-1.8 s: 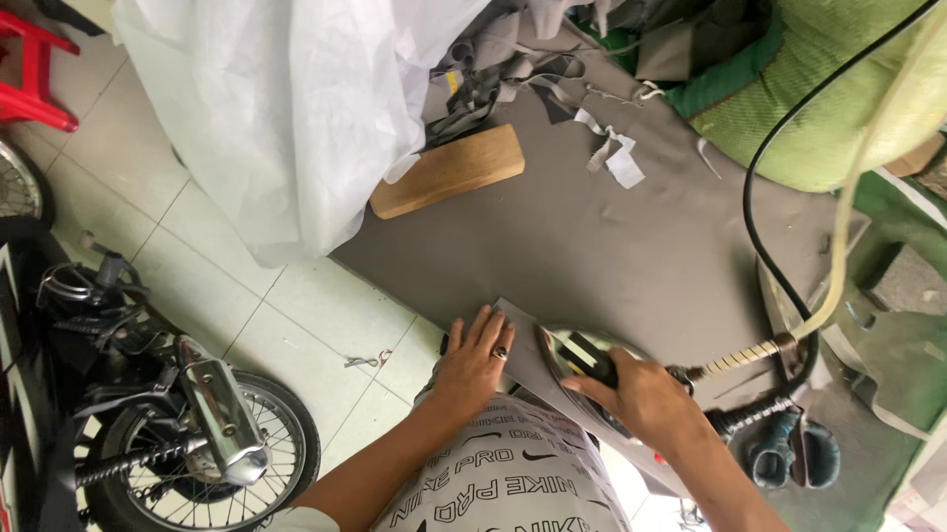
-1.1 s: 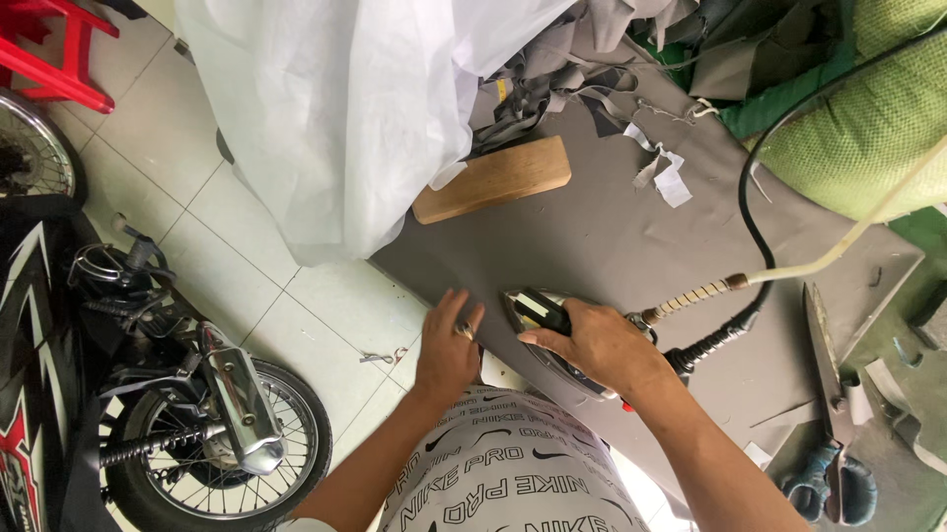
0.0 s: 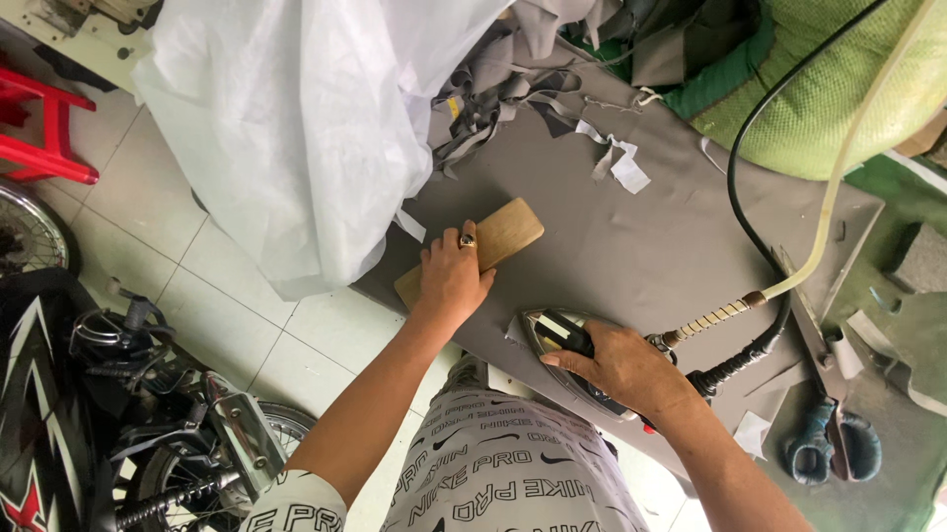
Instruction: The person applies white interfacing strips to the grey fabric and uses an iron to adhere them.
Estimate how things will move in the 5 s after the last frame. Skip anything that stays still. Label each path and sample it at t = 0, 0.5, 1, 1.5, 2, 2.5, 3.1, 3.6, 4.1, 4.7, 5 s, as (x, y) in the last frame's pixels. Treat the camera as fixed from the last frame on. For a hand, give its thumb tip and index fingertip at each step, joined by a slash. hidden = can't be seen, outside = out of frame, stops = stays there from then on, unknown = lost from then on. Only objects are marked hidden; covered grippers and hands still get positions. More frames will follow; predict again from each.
steam iron with black handle: (589, 362) (560, 343) (571, 356) (646, 408) (693, 423) (740, 296) (742, 290) (742, 290) (733, 284) (691, 353) (617, 339)
wooden block: (471, 253) (473, 251) (482, 247) (493, 299) (555, 338) (612, 374) (446, 238) (444, 217) stops
short rectangular grey fabric strip: (515, 330) (515, 330) (515, 330) (515, 330) (515, 330) (515, 330) (559, 348) (606, 302) (573, 284) stops
left hand: (491, 279)/(468, 232) (497, 275)/(476, 227) (496, 277)/(495, 229) (486, 336)/(525, 295) (552, 370)/(586, 335) (613, 392)/(637, 376) (467, 280)/(490, 242) (556, 293)/(560, 290) (581, 426)/(593, 369) (536, 356)/(533, 346) (535, 338)/(534, 327)
right hand: (550, 364)/(591, 369) (507, 342)/(549, 345) (522, 360)/(557, 355) (611, 408)/(658, 423) (673, 387)/(697, 409) (728, 269)/(768, 256) (605, 386)/(612, 370) (649, 335)/(643, 338) (736, 289)/(756, 276) (687, 319)/(706, 357) (602, 320)/(634, 341)

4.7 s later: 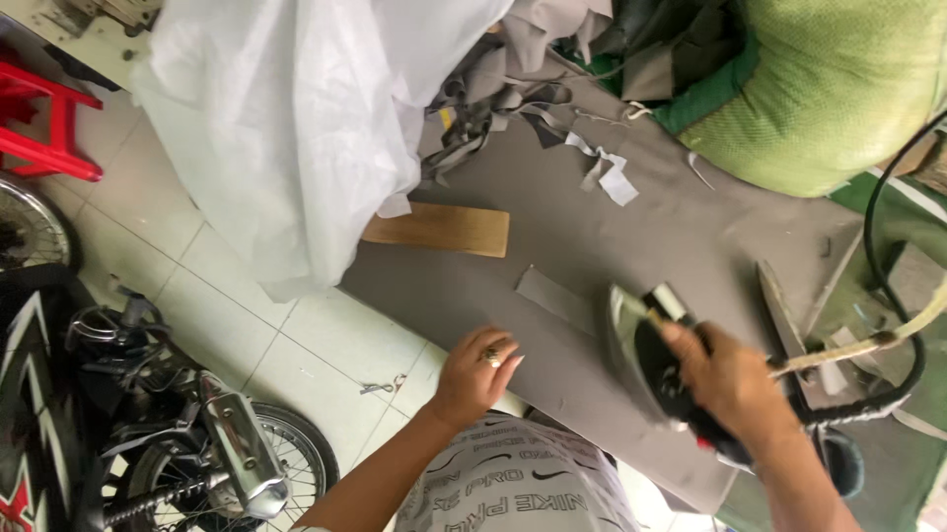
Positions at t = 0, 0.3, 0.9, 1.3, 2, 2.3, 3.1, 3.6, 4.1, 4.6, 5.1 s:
steam iron with black handle: (673, 366) (601, 350) (540, 297) (561, 308) (634, 355) (635, 357) (634, 354) (585, 327) (540, 301) (607, 333) (621, 357)
left hand: (518, 365)/(515, 354) (519, 347)/(518, 335) (506, 388)/(498, 383) (510, 373)/(504, 365) (537, 337)/(534, 320) (535, 320)/(551, 306) (532, 364)/(507, 362) (534, 448)/(532, 424) (461, 312)/(462, 294) (535, 347)/(526, 291) (531, 346)/(524, 296)
right hand: (665, 333)/(684, 371) (582, 330)/(614, 353) (499, 284)/(548, 295) (527, 289)/(569, 304) (621, 323)/(647, 358) (622, 321)/(644, 357) (623, 321)/(645, 354) (554, 307)/(595, 329) (497, 290)/(539, 301) (587, 306)/(619, 333) (599, 338)/(635, 360)

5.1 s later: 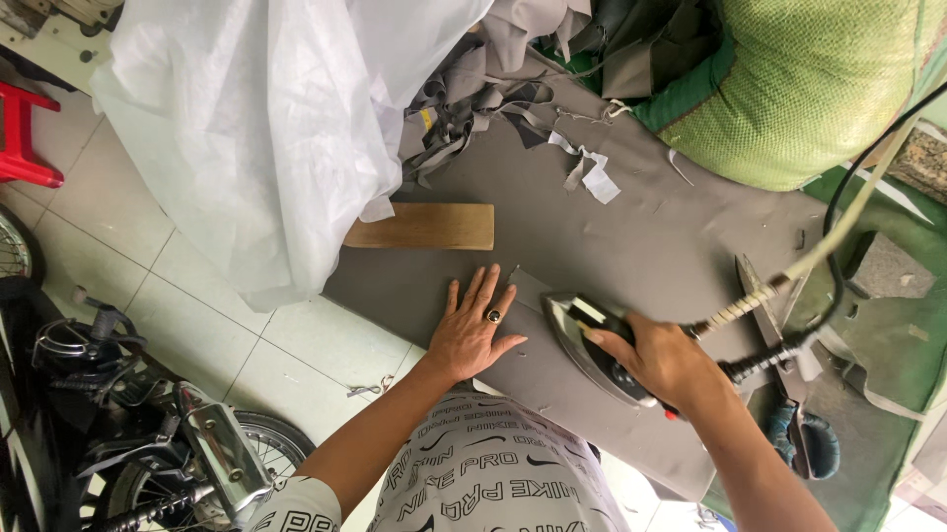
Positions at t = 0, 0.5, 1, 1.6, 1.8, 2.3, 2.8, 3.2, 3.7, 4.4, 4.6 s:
steam iron with black handle: (611, 352) (568, 312) (558, 314) (623, 358) (640, 371) (669, 396) (732, 431) outside outside outside outside
wooden block: (420, 226) (422, 224) (454, 220) (478, 256) (499, 265) (537, 289) (579, 312) (595, 317) (588, 322) (548, 306) (521, 296)
left hand: (523, 345)/(515, 294) (450, 267)/(458, 214) (469, 246)/(475, 203) (477, 293)/(509, 254) (498, 302)/(532, 260) (532, 327)/(571, 290) (577, 331)/(613, 308) (588, 341)/(627, 315) (583, 358)/(620, 324) (558, 321)/(582, 302) (521, 321)/(557, 293)
right hand: (591, 336)/(627, 356) (538, 295)/(575, 312) (525, 300)/(561, 313) (606, 328)/(632, 354) (627, 338)/(649, 372) (665, 357)/(669, 392) (774, 395)/(751, 426) outside outside (764, 431)/(763, 424) (740, 449)/(742, 447)

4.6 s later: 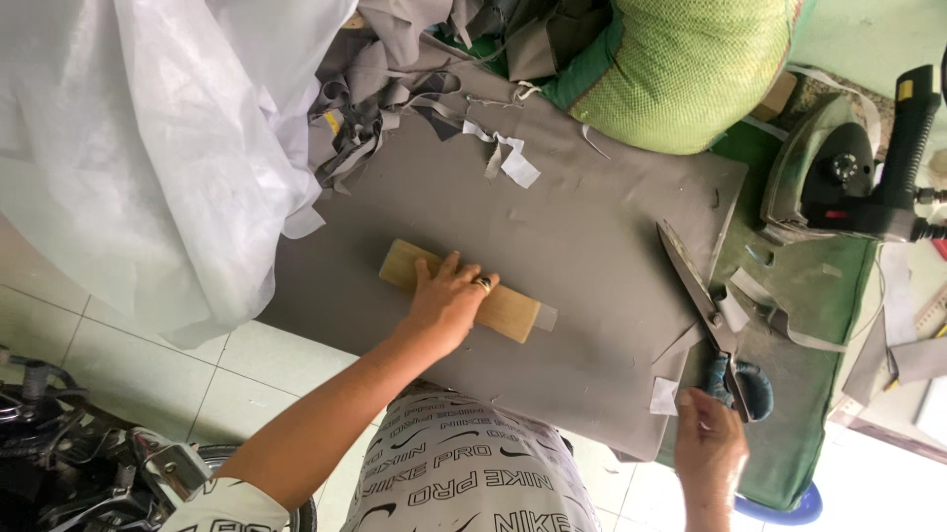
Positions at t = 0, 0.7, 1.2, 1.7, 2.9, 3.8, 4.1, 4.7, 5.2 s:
wooden block: (459, 291) (403, 269) (356, 221) (356, 221) (356, 221) (357, 214) (444, 222) (504, 160) (504, 160)
short rectangular grey fabric strip: (545, 316) (545, 316) (503, 303) (589, 402) hidden hidden hidden hidden hidden
tapered grey fabric scrap: (732, 310) (732, 310) (732, 310) (732, 310) (732, 310) (732, 310) (732, 310) (739, 300) (587, 336)
left hand: (464, 316)/(495, 282) (414, 306)/(435, 255) (478, 330)/(509, 294) (501, 364)/(497, 355) (456, 404)/(458, 404) (306, 262)/(299, 243) (394, 307)/(400, 287) (510, 228)/(484, 206) (599, 370)/(605, 280)
right hand: (685, 406)/(688, 403) (575, 381)/(581, 370) (538, 328)/(534, 325) (579, 388)/(575, 388) (661, 363)/(664, 349) (389, 248)/(384, 180) (465, 273)/(497, 221) (749, 310)/(750, 320) (611, 327)/(616, 322)

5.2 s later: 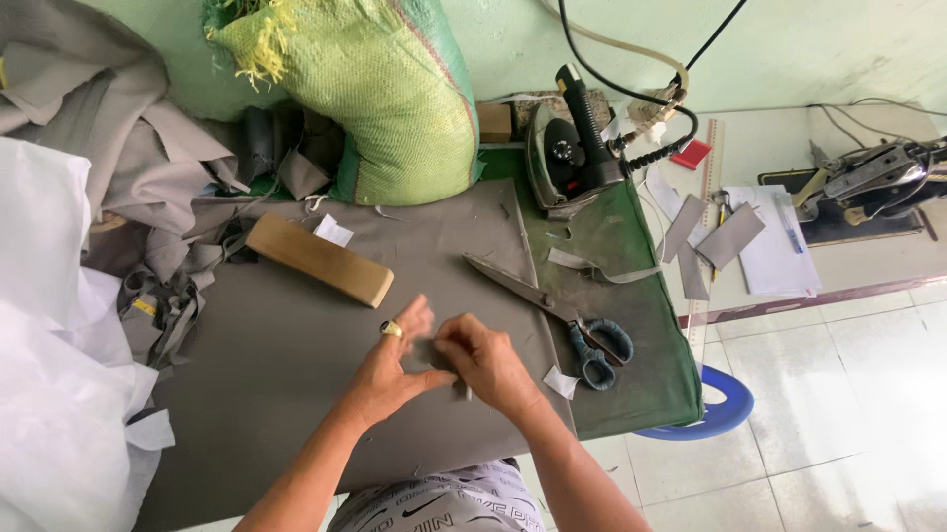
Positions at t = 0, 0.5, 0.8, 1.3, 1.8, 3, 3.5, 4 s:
large blue-handled scissors: (559, 310) (559, 310) (545, 305) (554, 320) (514, 488) (437, 428) (421, 414) (459, 460)
tapered grey fabric scrap: (441, 364) (407, 397) (388, 381) (381, 383) (380, 382) (371, 380) (368, 382) (377, 382)
left hand: (451, 386)/(424, 312) (376, 397)/(381, 394) (348, 375)/(347, 365) (406, 430)/(390, 395) (389, 426)/(390, 414) (380, 412)/(386, 415) (378, 414)/(385, 420) (362, 407)/(361, 402)
right hand: (449, 346)/(451, 339) (460, 419)/(471, 423) (588, 371)/(589, 328) (584, 382)/(593, 349) outside/(543, 516) (484, 494)/(486, 479) (464, 476)/(463, 464) outside/(504, 511)

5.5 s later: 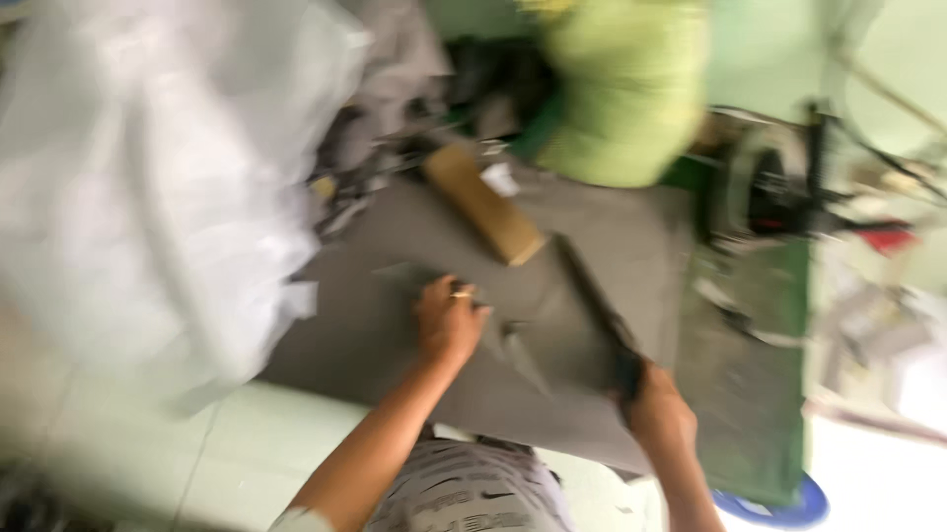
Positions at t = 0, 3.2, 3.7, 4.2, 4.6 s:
large blue-handled scissors: (610, 325) hidden (629, 310) stops
small grey fabric triangle: (402, 275) hidden (382, 276) stops
long grey fabric strip with yellow edge: hidden (355, 15) (495, 332) (501, 341) (495, 358)
right hand: (618, 400)/(640, 372) (431, 102)/(438, 66) (601, 407)/(601, 396) (531, 383)/(540, 381) (587, 399)/(586, 386)

